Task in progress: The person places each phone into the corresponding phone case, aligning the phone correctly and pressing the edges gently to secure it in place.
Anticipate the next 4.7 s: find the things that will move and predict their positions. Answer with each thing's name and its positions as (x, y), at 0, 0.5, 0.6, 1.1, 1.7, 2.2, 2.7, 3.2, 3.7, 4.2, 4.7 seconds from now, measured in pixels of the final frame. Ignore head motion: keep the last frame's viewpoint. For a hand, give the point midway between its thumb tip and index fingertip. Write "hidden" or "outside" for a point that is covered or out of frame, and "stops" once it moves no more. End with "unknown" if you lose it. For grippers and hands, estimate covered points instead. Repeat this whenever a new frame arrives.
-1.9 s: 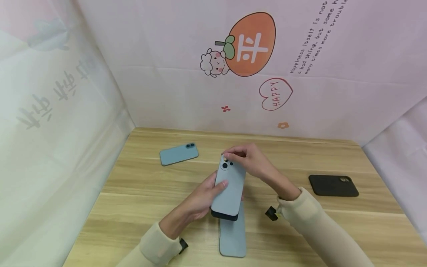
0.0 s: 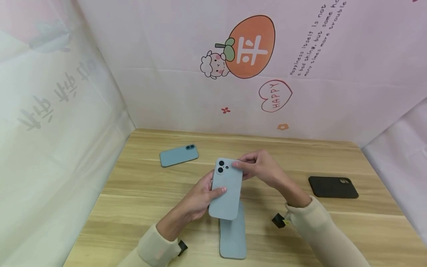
pale blue phone case: (226, 189) (227, 190) (227, 190) (229, 192) (223, 179) (223, 179) (224, 187) (221, 179) (221, 179) (226, 192) (222, 180)
left hand: (230, 178) (232, 178) (231, 177) (230, 181) (220, 170) (220, 170) (223, 178) (218, 170) (218, 170) (222, 180) (216, 171)
right hand: (238, 167) (240, 167) (239, 167) (241, 169) (238, 178) (237, 184) (240, 191) (238, 188) (240, 190) (244, 197) (247, 176)

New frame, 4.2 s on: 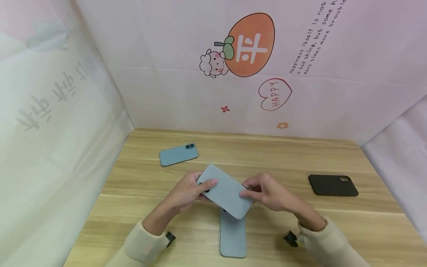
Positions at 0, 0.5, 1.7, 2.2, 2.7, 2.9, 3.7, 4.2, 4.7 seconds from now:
pale blue phone case: (226, 191) (222, 179) (226, 180) (226, 182) (226, 181) (226, 181) (224, 178) stops
left hand: (222, 179) (216, 170) (218, 171) (219, 174) (218, 173) (219, 172) (216, 170) stops
right hand: (244, 196) (247, 175) (251, 173) (250, 177) (251, 176) (252, 177) (249, 178) (244, 186) (243, 189)

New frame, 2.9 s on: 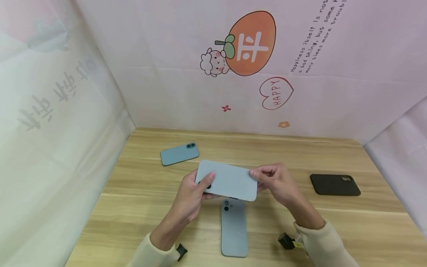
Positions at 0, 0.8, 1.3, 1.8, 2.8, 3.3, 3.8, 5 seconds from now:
pale blue phone case: (227, 180) (225, 177) (224, 175) (223, 175) (227, 184) (232, 193) (233, 170) (228, 171)
left hand: (219, 172) (217, 170) (216, 168) (215, 168) (220, 173) (228, 178) (225, 170) (223, 172)
right hand: (253, 176) (250, 177) (245, 185) (244, 188) (245, 185) (240, 186) (245, 170) (238, 173)

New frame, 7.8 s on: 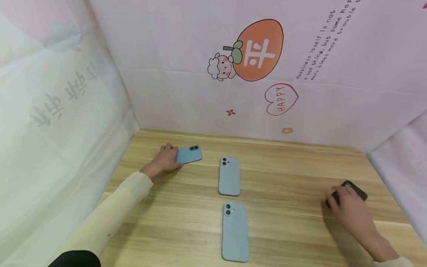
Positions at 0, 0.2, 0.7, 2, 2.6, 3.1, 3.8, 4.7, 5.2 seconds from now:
teal blue phone: (185, 156) (186, 155) (186, 155) (184, 157) (184, 158) (184, 157) (192, 158) (220, 177) (225, 179)
black phone case: (348, 196) (344, 200) (346, 200) hidden (337, 193) (335, 192) (312, 177) (272, 167) (250, 169)
left hand: (184, 156) (184, 156) (186, 157) (184, 159) (186, 158) (187, 152) (197, 152) (226, 168) (229, 170)
right hand: (335, 194) (358, 197) (362, 204) unknown

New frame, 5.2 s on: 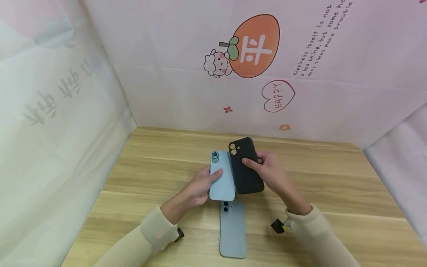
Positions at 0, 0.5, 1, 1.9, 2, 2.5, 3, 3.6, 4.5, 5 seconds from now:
teal blue phone: (222, 177) (219, 190) (227, 202) (225, 206) (225, 208) (226, 217) (226, 218) hidden hidden hidden
black phone case: (246, 166) (233, 169) (228, 173) (226, 178) (226, 179) (233, 186) stops
left hand: (226, 167) (231, 167) (230, 167) (230, 168) (230, 170) (238, 178) (239, 181) stops
right hand: (247, 161) (236, 164) (230, 168) (246, 157) (248, 154) (238, 154) (237, 159) (235, 162) (237, 162) (239, 162)

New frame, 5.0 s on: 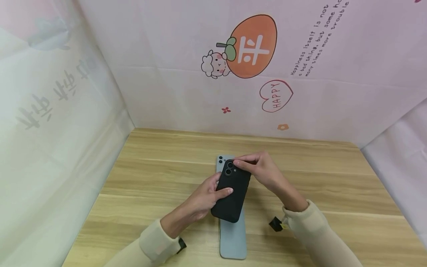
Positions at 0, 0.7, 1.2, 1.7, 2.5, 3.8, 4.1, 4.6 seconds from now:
black phone case: (232, 191) (229, 186) (230, 187) (230, 188) (228, 191) (222, 183) (223, 195) (225, 196)
left hand: (238, 183) (235, 180) (237, 180) (236, 180) (235, 185) (224, 173) (225, 177) (224, 182)
right hand: (238, 162) (243, 163) (245, 164) (244, 165) (243, 168) (236, 184) (238, 193) (235, 191)

